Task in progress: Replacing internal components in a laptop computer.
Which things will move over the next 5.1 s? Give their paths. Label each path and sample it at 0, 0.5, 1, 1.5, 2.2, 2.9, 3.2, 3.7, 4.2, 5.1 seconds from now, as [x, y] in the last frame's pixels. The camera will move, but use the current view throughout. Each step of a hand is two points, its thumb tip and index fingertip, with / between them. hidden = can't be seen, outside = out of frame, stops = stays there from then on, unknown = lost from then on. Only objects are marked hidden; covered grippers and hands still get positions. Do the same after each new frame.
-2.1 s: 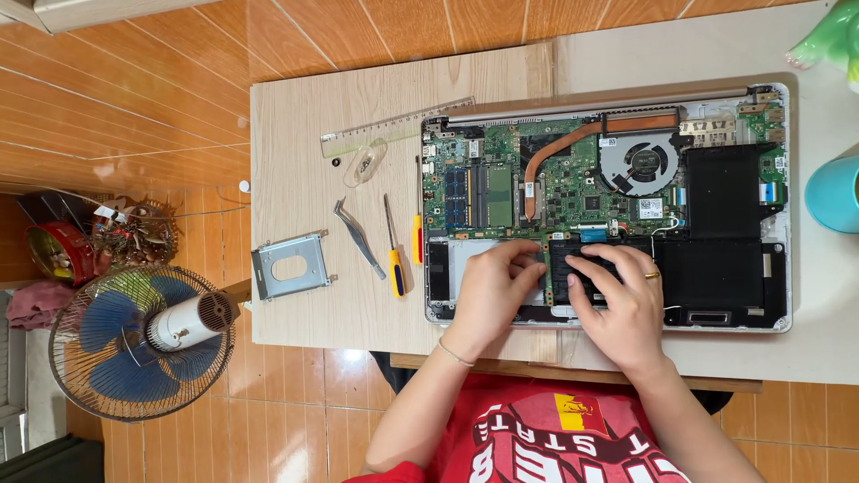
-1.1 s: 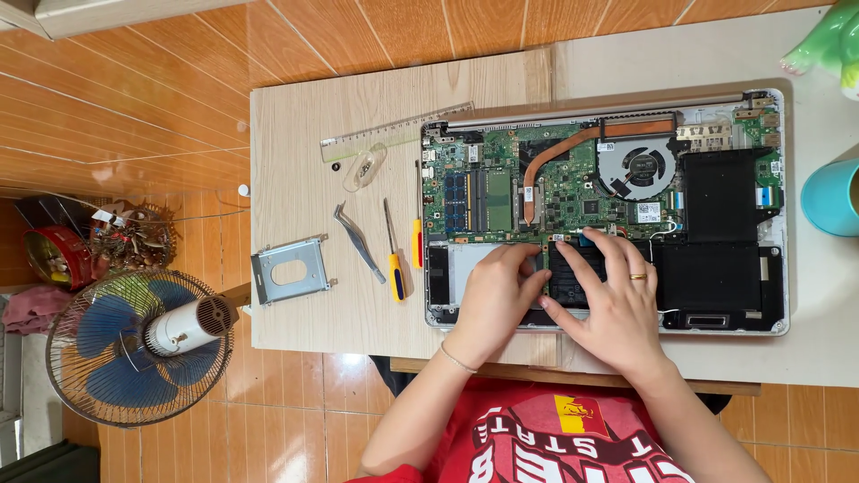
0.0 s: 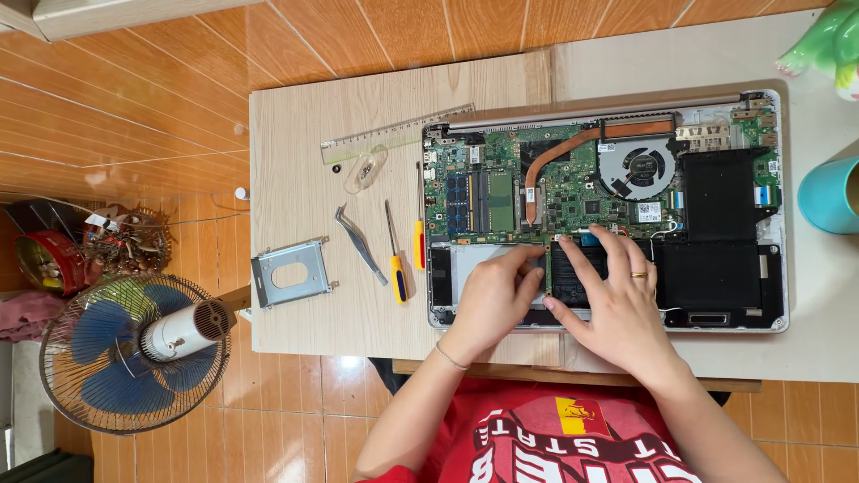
metal hard drive caddy: [290, 272] [290, 272] [290, 272] [290, 272] [294, 276] [302, 260] [480, 276] [492, 277] stops
left hand: [537, 273]/[540, 252] [540, 283]/[537, 252] [449, 273]/[443, 250] [352, 283]/[346, 268] [261, 264]/[242, 260] [271, 279]/[269, 279] [422, 267]/[417, 263] [450, 267]/[443, 267] [455, 267]/[447, 273] [455, 275]/[448, 273]
right hand: [548, 303]/[562, 240] [547, 302]/[560, 240] [549, 306]/[557, 250] [548, 310]/[560, 257] [547, 308]/[560, 251] [544, 311]/[555, 253] [552, 301]/[554, 250] [562, 290]/[555, 247] [566, 286]/[556, 244] [544, 302]/[551, 245]

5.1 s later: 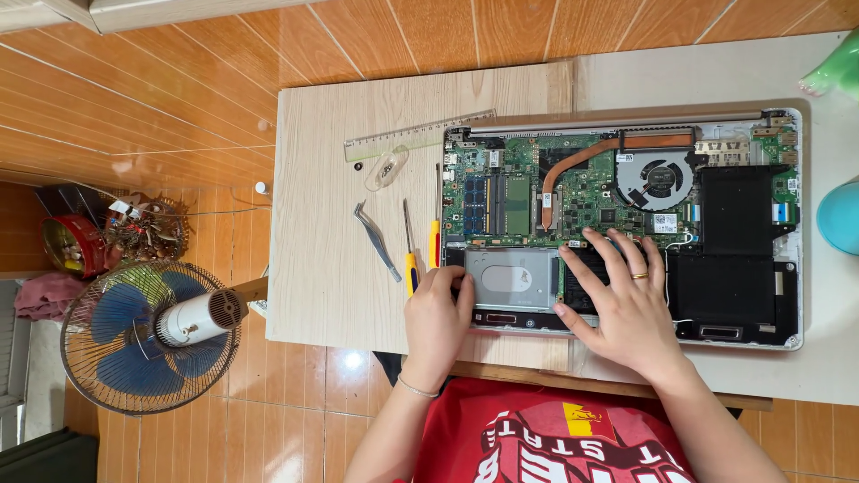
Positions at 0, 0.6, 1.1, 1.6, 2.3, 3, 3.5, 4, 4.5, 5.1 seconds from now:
yellow and blue screwdriver: [411, 258] [411, 258] [403, 267] [383, 281] [551, 449] [623, 463] [626, 459] [621, 457] [619, 450] [580, 442]
teal tin can: [840, 217] [840, 217] [850, 210] outside [709, 359] [693, 366] [682, 366] [676, 365] [668, 364] [658, 341]
left hand: [467, 277]/[460, 275] [405, 270]/[400, 264] [418, 276]/[403, 259] [382, 295]/[383, 277] [526, 452]/[506, 412] [603, 456]/[583, 426] [615, 464]/[597, 429] [613, 458]/[595, 427] [612, 453]/[590, 423] [561, 443]/[541, 412]
right hand: [555, 307]/[563, 251] [624, 304]/[658, 257] [814, 243]/[837, 242] [835, 298]/outside [619, 370]/[771, 367] [610, 377]/[750, 380] [606, 384]/[744, 382] [605, 385]/[739, 383] [602, 384]/[732, 382] [608, 364]/[723, 336]

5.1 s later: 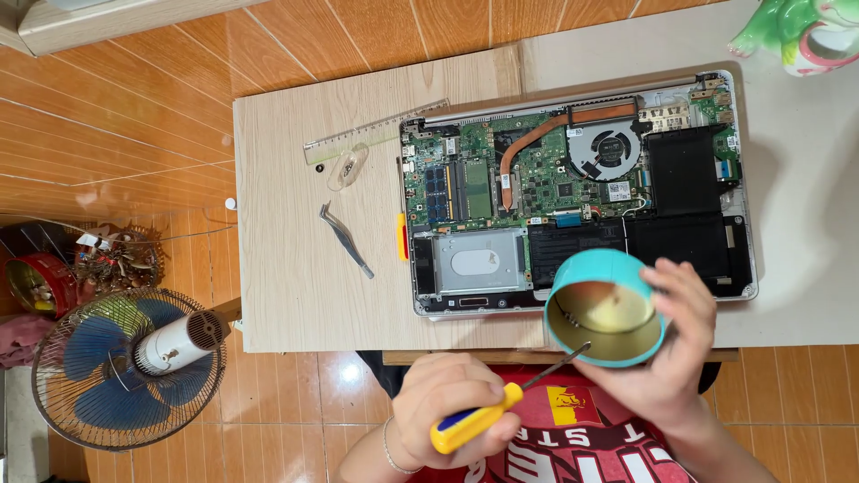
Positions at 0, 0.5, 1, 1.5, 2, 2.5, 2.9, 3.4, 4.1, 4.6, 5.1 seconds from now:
yellow and blue screwdriver: [497, 404] [454, 318] [457, 287] [465, 251] [465, 234] [474, 231] [474, 231] [457, 234] [444, 236] [450, 233] [452, 236]
teal tin can: [605, 307] [666, 216] [657, 208] stops
left hand: [519, 415]/[495, 388] [463, 320]/[450, 307] [465, 287]/[452, 278] [473, 249]/[459, 240] [478, 230]/[463, 226] [490, 228]/[475, 222] [490, 227]/[474, 221] [459, 231]/[453, 228] [437, 233]/[436, 232] [446, 230]/[444, 228] [451, 232]/[448, 230]
right hand: [569, 336]/[663, 295] [626, 243]/[724, 197] [553, 277]/[537, 256] [518, 292]/[512, 256] [514, 298]/[515, 255] [515, 299]/[517, 254] [514, 299]/[516, 256] [516, 299]/[517, 255] [508, 254]/[543, 212] [514, 252]/[532, 213] [514, 252]/[535, 211]

